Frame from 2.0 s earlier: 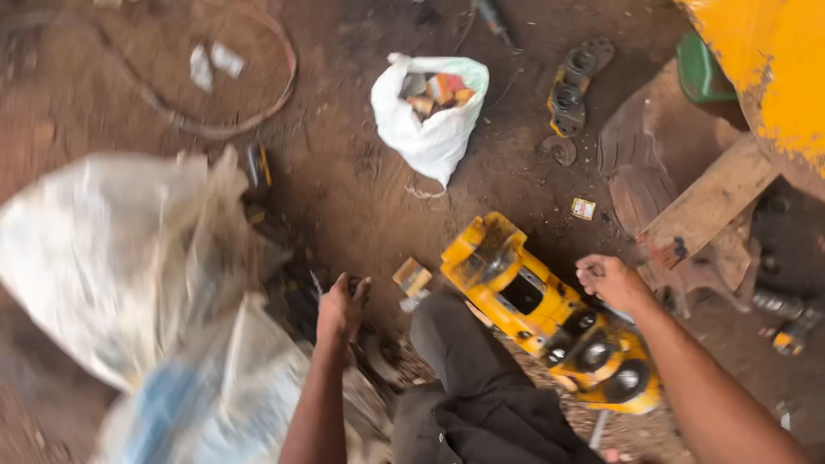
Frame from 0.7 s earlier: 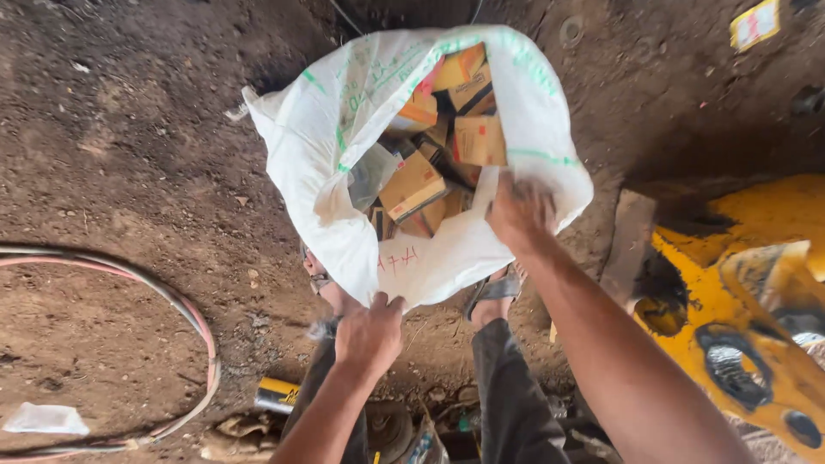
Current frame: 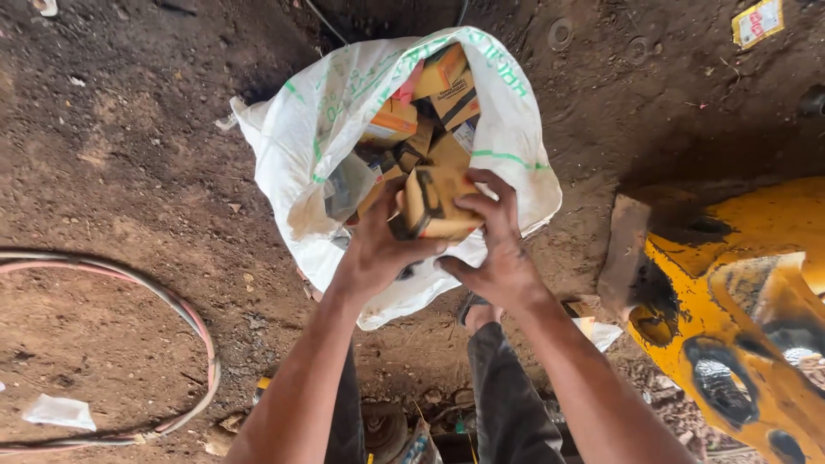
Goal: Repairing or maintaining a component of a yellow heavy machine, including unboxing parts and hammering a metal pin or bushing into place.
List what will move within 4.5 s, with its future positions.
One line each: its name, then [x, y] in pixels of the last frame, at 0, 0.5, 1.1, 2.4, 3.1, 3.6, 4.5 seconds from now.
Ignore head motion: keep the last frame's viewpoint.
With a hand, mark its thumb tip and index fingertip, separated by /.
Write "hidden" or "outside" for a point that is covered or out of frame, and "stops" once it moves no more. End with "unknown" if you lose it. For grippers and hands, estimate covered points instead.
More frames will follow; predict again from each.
grey rag: [400, 264] [399, 278] [406, 281] [418, 199] [420, 200] [422, 201] [419, 170]
small cardboard box with red stripe: [442, 202] [440, 231] [448, 212] [473, 175] [454, 187] [497, 200] [449, 217]
shiny steel bushing: hidden hidden hidden hidden hidden [461, 132] [470, 168]
left hand: [443, 246]/[418, 187] [423, 247]/[415, 212] [417, 235]/[415, 210] [447, 184]/[444, 159] [436, 166]/[464, 142] [438, 165]/[442, 166] [434, 141]/[431, 137]
right hand: [438, 254]/[480, 180] [461, 270]/[458, 194] [467, 205]/[454, 192] [521, 158]/[482, 149] [455, 185]/[513, 152] [520, 198]/[557, 150] [491, 216]/[501, 173]

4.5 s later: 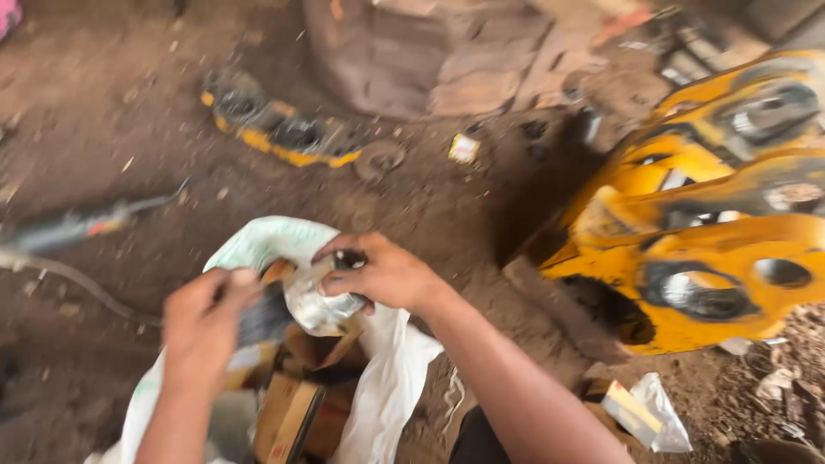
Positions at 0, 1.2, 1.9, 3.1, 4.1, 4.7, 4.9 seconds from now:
white woven sack: [284, 361] [313, 383] [295, 394] stops
grey rag: [262, 316] [239, 404] hidden [243, 397] [258, 395] [264, 386] [268, 383]
small cardboard box with black and red stripes: hidden hidden [311, 284] [283, 307] [324, 304] stops
brown cardboard box with label: [286, 418] [286, 418] [280, 415] outside stops
shiny steel bushing: [322, 296] [566, 132] stops
left hand: [251, 278]/[255, 284] [256, 365]/[235, 350] [307, 398]/[289, 374] [296, 350]/[258, 274] [306, 329]/[278, 275] [302, 317]/[284, 276] [304, 313]/[285, 275]
right hand: [325, 285]/[317, 259] [355, 311]/[357, 304] [321, 303]/[325, 244] [302, 352]/[280, 251] [339, 303]/[301, 266] [332, 292]/[305, 266] [337, 290]/[312, 263]

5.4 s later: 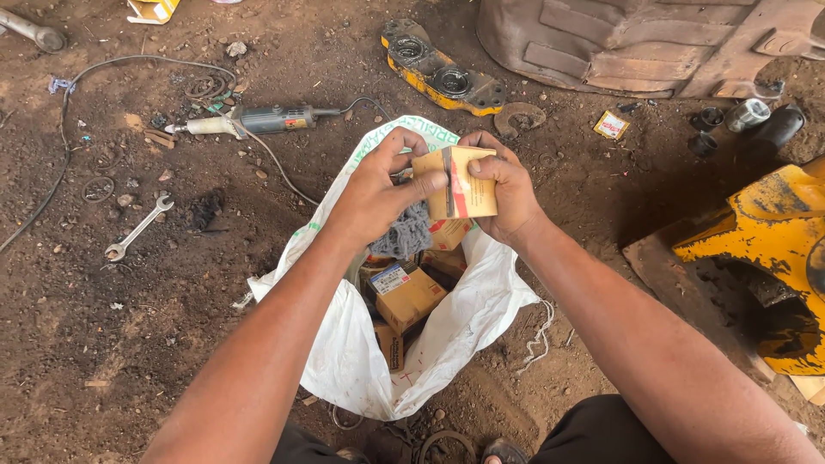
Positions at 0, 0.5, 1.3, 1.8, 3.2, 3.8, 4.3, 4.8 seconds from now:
grey rag: [404, 232] [422, 225] [430, 217] [436, 211] [409, 245] [438, 256] [358, 251] [406, 253]
small cardboard box with black and red stripes: [455, 183] [454, 180] [454, 166] [457, 162] [434, 175] [455, 198] [448, 201] [461, 206]
left hand: [445, 182]/[425, 158] [445, 175]/[420, 162] [479, 209]/[434, 181] [445, 144]/[430, 139] [465, 208]/[426, 187] [504, 211]/[471, 193] [394, 171]/[366, 165] [434, 203]/[452, 180]
right hand: [475, 166]/[464, 148] [466, 147]/[450, 149] [471, 135]/[444, 145] [477, 121]/[449, 130] [458, 134]/[430, 158] [451, 160]/[438, 166] [488, 143]/[453, 165] [494, 131]/[458, 159]

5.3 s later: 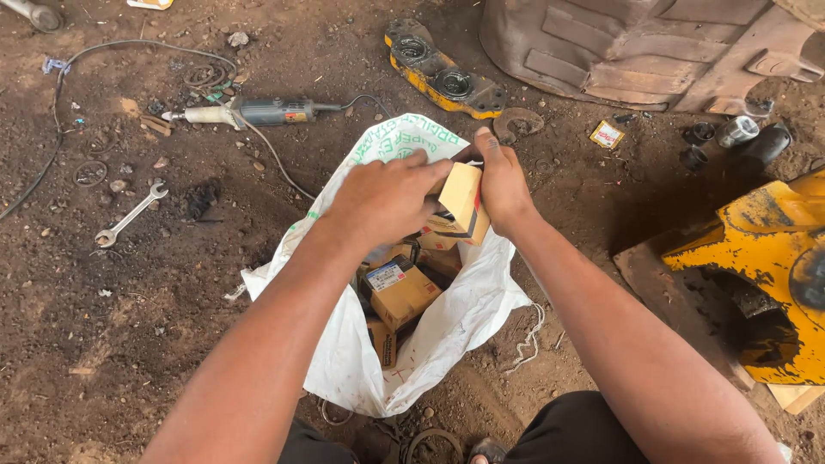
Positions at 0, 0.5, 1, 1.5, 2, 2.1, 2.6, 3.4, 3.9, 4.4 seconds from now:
grey rag: [390, 235] [377, 225] [410, 234] [393, 229] [409, 220] [396, 214] [403, 223] [413, 216] [361, 221] [324, 214]
small cardboard box with black and red stripes: [462, 202] [427, 145] [415, 132] [400, 145] [428, 97] [438, 115] [447, 131] [451, 144] [411, 157] [427, 204]
shiny steel bushing: hidden hidden hidden hidden [410, 113] [425, 127] [424, 140] [421, 159] [382, 166] [359, 155]
left hand: [429, 205]/[443, 170] [389, 143]/[392, 169] [383, 151]/[409, 152] [347, 142]/[403, 145] [342, 124]/[398, 129] [399, 128]/[372, 115] [426, 146]/[433, 132] [427, 131]/[439, 138] [378, 138]/[383, 152] [332, 134]/[343, 145]
right hand: [485, 129]/[456, 163] [446, 150]/[452, 111] [411, 150]/[428, 83] [410, 149]/[417, 102] [462, 70]/[448, 91] [475, 81]/[461, 111] [469, 139]/[460, 104] [471, 119]/[469, 106] [434, 204]/[437, 95] [453, 191]/[444, 147]

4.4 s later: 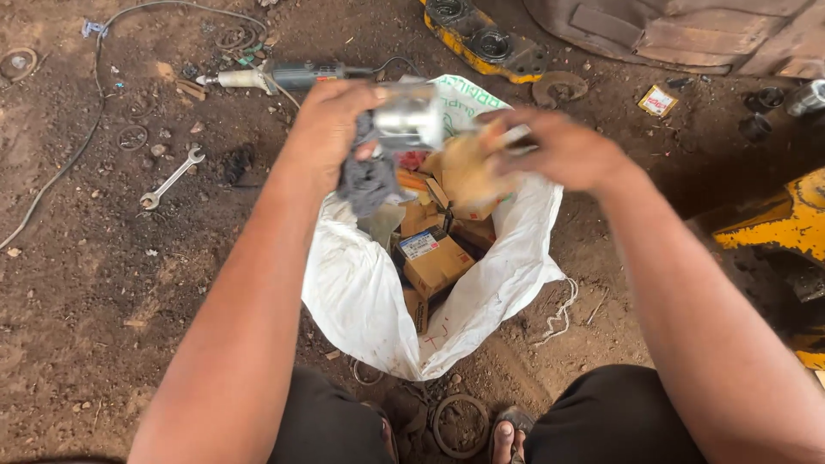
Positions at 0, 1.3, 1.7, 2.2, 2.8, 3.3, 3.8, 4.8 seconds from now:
grey rag: [370, 178] hidden hidden hidden hidden hidden hidden outside
small cardboard box with black and red stripes: [474, 170] outside hidden hidden hidden hidden hidden hidden
shiny steel bushing: [407, 116] hidden hidden hidden hidden hidden hidden outside
clear plastic bag: [410, 119] [552, 245] outside outside outside outside outside outside

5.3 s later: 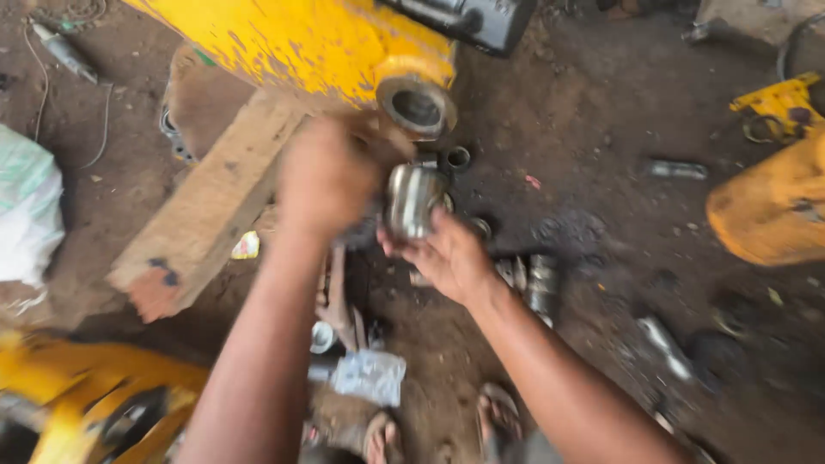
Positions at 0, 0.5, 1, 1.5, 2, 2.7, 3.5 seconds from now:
grey rag: [361, 226] [360, 212] [369, 202] [369, 196] [376, 196] [363, 202] [350, 197]
shiny steel bushing: [415, 201] [409, 134] [403, 121] [397, 121] [400, 123] [390, 124] [379, 121]
left hand: [395, 167]/[379, 159] [391, 135]/[370, 137] [384, 125]/[368, 131] [373, 133]/[367, 133] [376, 131]/[371, 136] [362, 134]/[361, 125] [350, 129]/[350, 123]
right hand: [438, 208]/[400, 206] [434, 141]/[392, 132] [414, 139]/[378, 130] [416, 143]/[385, 124] [411, 147]/[379, 132] [390, 165]/[379, 152] [376, 155]/[379, 161]

